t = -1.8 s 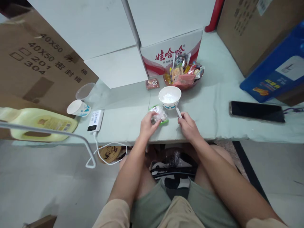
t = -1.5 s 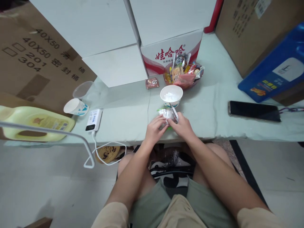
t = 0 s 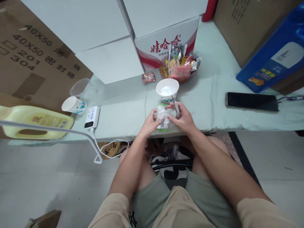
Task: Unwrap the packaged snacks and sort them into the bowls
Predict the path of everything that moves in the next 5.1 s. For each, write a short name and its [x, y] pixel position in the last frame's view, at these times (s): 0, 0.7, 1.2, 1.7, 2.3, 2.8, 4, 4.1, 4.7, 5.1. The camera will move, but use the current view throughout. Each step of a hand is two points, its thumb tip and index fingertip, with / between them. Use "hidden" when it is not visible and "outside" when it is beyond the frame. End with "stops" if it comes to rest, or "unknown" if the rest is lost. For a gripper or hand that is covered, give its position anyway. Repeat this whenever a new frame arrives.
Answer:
green-edged biscuit packet: [163, 117] [160, 114] [152, 106] [146, 104] [161, 120] [159, 113] [158, 114] [158, 114] [161, 113] [167, 113]
white utility knife: [177, 108] [163, 120] [170, 107] [160, 113] [176, 117] stops
clear plastic wrap: [163, 117] [160, 114] [152, 106] [147, 104] [161, 119] [170, 113] [154, 117] [154, 116] [149, 117] [150, 118]
left hand: [167, 119]/[162, 112] [152, 107]/[158, 110] [155, 110]/[144, 104] [149, 107]/[139, 102] [158, 128]/[160, 113] [151, 114]/[148, 105] [132, 112]/[133, 109] [135, 114]/[133, 112] [147, 125]/[142, 115] [144, 123]/[141, 113]
right hand: [168, 116]/[169, 106] [164, 123]/[159, 122] [170, 110]/[167, 107] [162, 118]/[168, 117] [169, 116]/[168, 105] [187, 104]/[188, 100] [169, 126]/[165, 125] [171, 118]/[168, 117] [161, 121]/[163, 108] [166, 117]/[166, 110]

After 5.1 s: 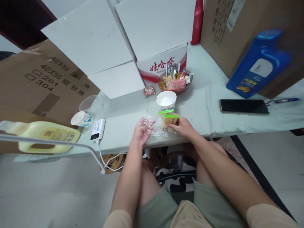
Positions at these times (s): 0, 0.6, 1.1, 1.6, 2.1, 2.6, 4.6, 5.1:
green-edged biscuit packet: [169, 120] [163, 69] [162, 83] stops
white utility knife: [177, 124] [177, 124] [177, 124] [177, 124] [177, 124] [174, 123] [168, 127] [168, 127]
clear plastic wrap: [153, 125] [159, 123] [154, 123] [149, 130] [148, 130] [148, 127] [149, 129] [153, 135]
left hand: [147, 130]/[144, 121] [144, 127]/[140, 121] [140, 126]/[136, 120] [134, 129]/[133, 124] [127, 126]/[126, 122] [129, 125]/[126, 122] [129, 124]/[126, 125] [138, 124]/[134, 125]
right hand: [167, 123]/[167, 117] [159, 69]/[166, 63] [154, 73]/[164, 78] [166, 137]/[162, 133] [168, 148]/[161, 136] [174, 122]/[173, 124] [164, 143]/[161, 140] [164, 143]/[158, 134]

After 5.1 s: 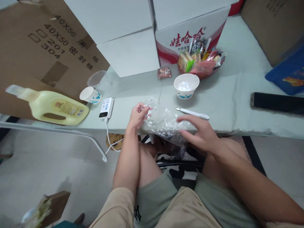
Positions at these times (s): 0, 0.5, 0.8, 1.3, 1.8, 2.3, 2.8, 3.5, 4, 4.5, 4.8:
clear plastic wrap: [164, 122] [166, 126] [175, 128] [171, 124] [169, 123] [170, 116] [170, 118] [170, 118] [173, 116] stops
left hand: [149, 107]/[145, 109] [152, 108]/[148, 103] [163, 118]/[158, 107] [161, 118]/[162, 108] [165, 121]/[161, 117] [163, 113]/[161, 108] [165, 114]/[164, 109] [161, 117]/[159, 113] [164, 119]/[160, 106] [177, 122]/[174, 107] [165, 110]/[166, 109]
right hand: [178, 132]/[173, 121] [166, 123]/[169, 125] [173, 112]/[177, 114] [178, 117]/[190, 97] [177, 124]/[177, 125] [178, 117]/[182, 112] [177, 117]/[182, 106] [181, 115]/[180, 111] [178, 118]/[186, 103] [175, 120]/[175, 120] [176, 115]/[180, 114]

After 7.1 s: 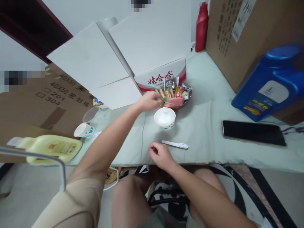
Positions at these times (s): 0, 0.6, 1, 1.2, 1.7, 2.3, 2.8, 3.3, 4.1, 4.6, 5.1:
small red-brown snack packet: hidden [135, 107] [137, 130] [138, 131] [144, 132] [151, 133] [152, 142] [153, 139] [154, 141] [153, 142] [161, 143]
white utility knife: [175, 144] [175, 144] [175, 144] [166, 142] [165, 144] [161, 139] [170, 145] stops
clear plastic wrap: hidden [135, 107] [137, 129] [139, 130] [146, 132] [152, 132] [153, 142] [158, 139] [159, 141] [156, 141] [161, 144]
left hand: [157, 101]/[158, 102] [133, 108]/[136, 108] [139, 138]/[135, 128] [139, 137]/[137, 128] [144, 136]/[143, 129] [150, 137]/[148, 130] [149, 137]/[151, 136] [147, 138]/[147, 133] [150, 142]/[150, 139] [135, 136]/[133, 135] [147, 145]/[147, 146]
right hand: [149, 150]/[149, 153] [152, 146]/[152, 149] [176, 142]/[171, 134] [171, 143]/[169, 139] [165, 146]/[165, 145] [162, 144]/[164, 144] [160, 146]/[160, 135] [168, 140]/[170, 135] [167, 140]/[172, 135] [174, 139]/[178, 134] [175, 138]/[178, 128]

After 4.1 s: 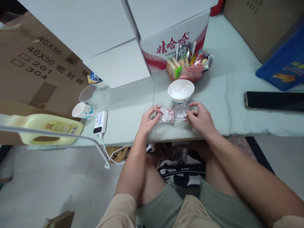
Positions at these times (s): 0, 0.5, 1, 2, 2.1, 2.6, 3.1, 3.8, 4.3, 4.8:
small red-brown snack packet: [167, 115] [165, 117] [175, 117] [174, 123] [175, 121] [181, 118] [187, 55] [192, 59] stops
clear plastic wrap: [173, 115] [169, 116] [173, 119] [154, 119] [153, 118] [156, 120] [161, 120] [159, 123] [154, 123] [159, 117]
left hand: [165, 115]/[163, 113] [145, 111]/[141, 110] [160, 119]/[159, 122] [132, 110]/[131, 114] [131, 110]/[130, 114] [130, 110]/[127, 113] [135, 103]/[133, 105] [135, 106]/[135, 107] [136, 106]/[138, 109] [148, 114]/[146, 113]
right hand: [184, 111]/[188, 107] [192, 111]/[196, 106] [192, 110]/[195, 99] [181, 130]/[176, 125] [178, 127]/[176, 121] [182, 123]/[180, 114] [194, 55]/[186, 48] [180, 103]/[174, 94] [167, 124]/[165, 123] [177, 111]/[173, 115]

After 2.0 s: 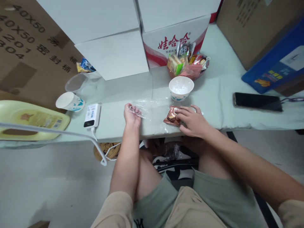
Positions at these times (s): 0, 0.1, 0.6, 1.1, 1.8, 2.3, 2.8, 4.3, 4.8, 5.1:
small red-brown snack packet: [173, 117] [174, 115] [181, 112] [188, 53] [192, 58] stops
clear plastic wrap: [153, 113] [153, 111] [156, 113] [161, 114] [161, 115] [155, 116] [160, 109] [160, 116] [163, 114] [164, 116]
left hand: [131, 103]/[130, 107] [130, 102]/[129, 106] [129, 101]/[126, 105] [134, 95]/[133, 97] [137, 97]/[137, 98] [137, 97]/[139, 101] [149, 106]/[147, 106] [137, 108]/[134, 110] [144, 106]/[137, 100] [144, 108]/[136, 100]
right hand: [180, 124]/[175, 119] [178, 120]/[175, 115] [182, 116]/[181, 108] [194, 54]/[187, 47] [183, 95]/[178, 87] [168, 117]/[165, 117] [179, 104]/[173, 108] [188, 111]/[189, 113] [181, 111]/[187, 102] [185, 107]/[187, 100]

